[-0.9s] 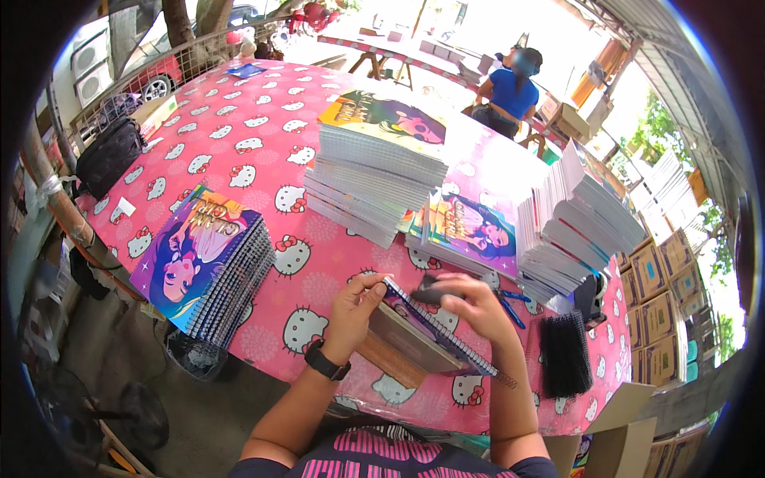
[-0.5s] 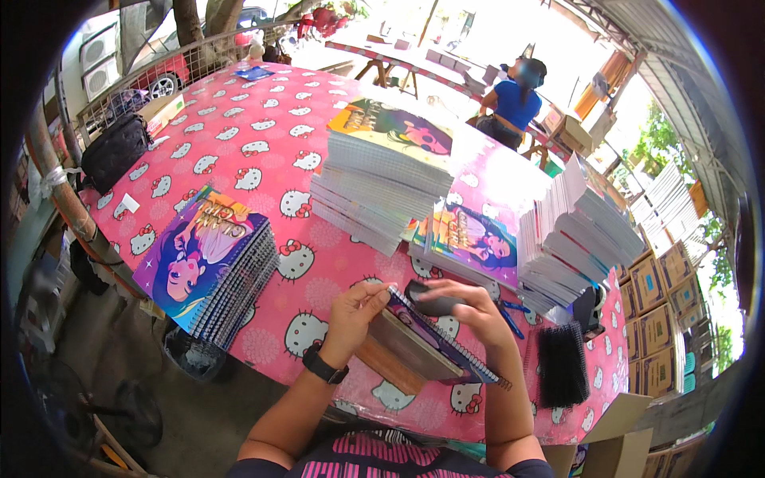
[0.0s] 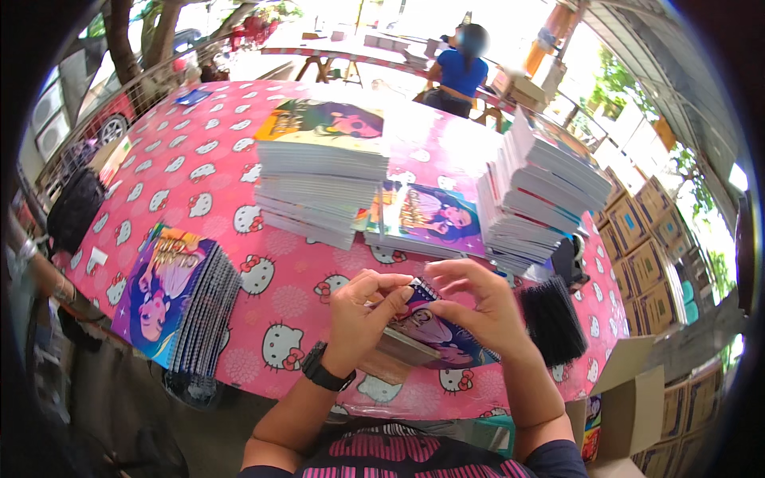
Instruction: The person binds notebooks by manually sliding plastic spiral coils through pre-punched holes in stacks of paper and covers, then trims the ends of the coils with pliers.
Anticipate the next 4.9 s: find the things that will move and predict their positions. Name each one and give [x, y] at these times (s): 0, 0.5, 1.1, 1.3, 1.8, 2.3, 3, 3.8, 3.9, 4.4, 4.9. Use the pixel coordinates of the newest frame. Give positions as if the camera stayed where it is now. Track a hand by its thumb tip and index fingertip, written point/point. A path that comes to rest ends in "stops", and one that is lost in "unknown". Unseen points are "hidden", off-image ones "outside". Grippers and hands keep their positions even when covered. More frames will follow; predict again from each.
spiral-bound notebook with purple girl cover: [440, 331] [432, 333] [255, 258] [130, 228] [101, 226] [157, 290] [160, 280] stops
punched notebook with purple front and blue back cover: [433, 215] [433, 215] [433, 215] [433, 215] [433, 215] [433, 215] [397, 340] [364, 342] [368, 342] [393, 342] [360, 363]
left hand: [403, 291]/[402, 279] [415, 301]/[413, 291] [145, 261]/[137, 240] [59, 275]/[60, 265] [45, 274]/[47, 266] [115, 323]/[111, 311] [288, 317]/[310, 300] [280, 317]/[271, 305] [282, 323]/[276, 308] [307, 320]/[297, 310] [277, 333]/[279, 313]
right hand: [432, 307]/[431, 270] [424, 302]/[422, 279] [521, 271]/[547, 224] [518, 284]/[522, 261] [508, 300]/[505, 288] [433, 254]/[436, 237] [389, 361]/[389, 336] [416, 343]/[418, 329] [415, 346]/[415, 334] [411, 359]/[413, 343] [405, 370]/[411, 354]

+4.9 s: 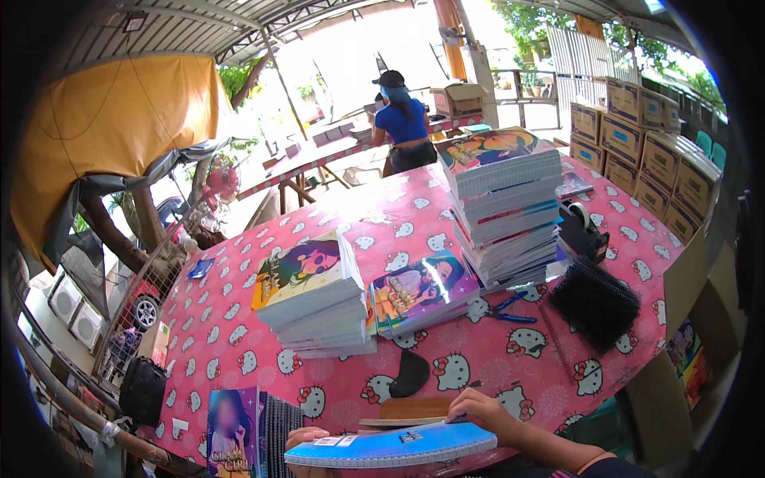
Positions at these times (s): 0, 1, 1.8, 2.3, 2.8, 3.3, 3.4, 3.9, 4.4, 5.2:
punched notebook with purple front and blue back cover: [392, 445] [384, 429] [404, 424] [402, 421] [401, 418] [398, 422] stops
black rubber pad: [410, 373] [410, 373] [410, 373] [410, 373] [410, 373] [410, 373] [410, 373] [410, 373] [408, 375] [464, 393]
black plastic spiral coil: [556, 338] [556, 338] [548, 342] [499, 379] [499, 394] [503, 396] [500, 403] [500, 409] [500, 412] [501, 415]
left hand: [322, 444]/[321, 430] [335, 436]/[330, 422] [346, 418]/[347, 411] [473, 420]/[443, 401] [464, 420]/[457, 408] [456, 425]/[455, 419] [454, 427]/[456, 422] [464, 423]/[463, 413] [474, 425]/[466, 415] [457, 426]/[432, 396]
right hand: [451, 431]/[448, 417] [443, 446]/[440, 410] [550, 331]/[552, 316] [503, 386]/[490, 364] [484, 406]/[474, 398] [488, 410]/[474, 407] [488, 414]/[473, 410] [483, 421]/[463, 390] [416, 397]/[405, 359] [491, 401]/[471, 399]

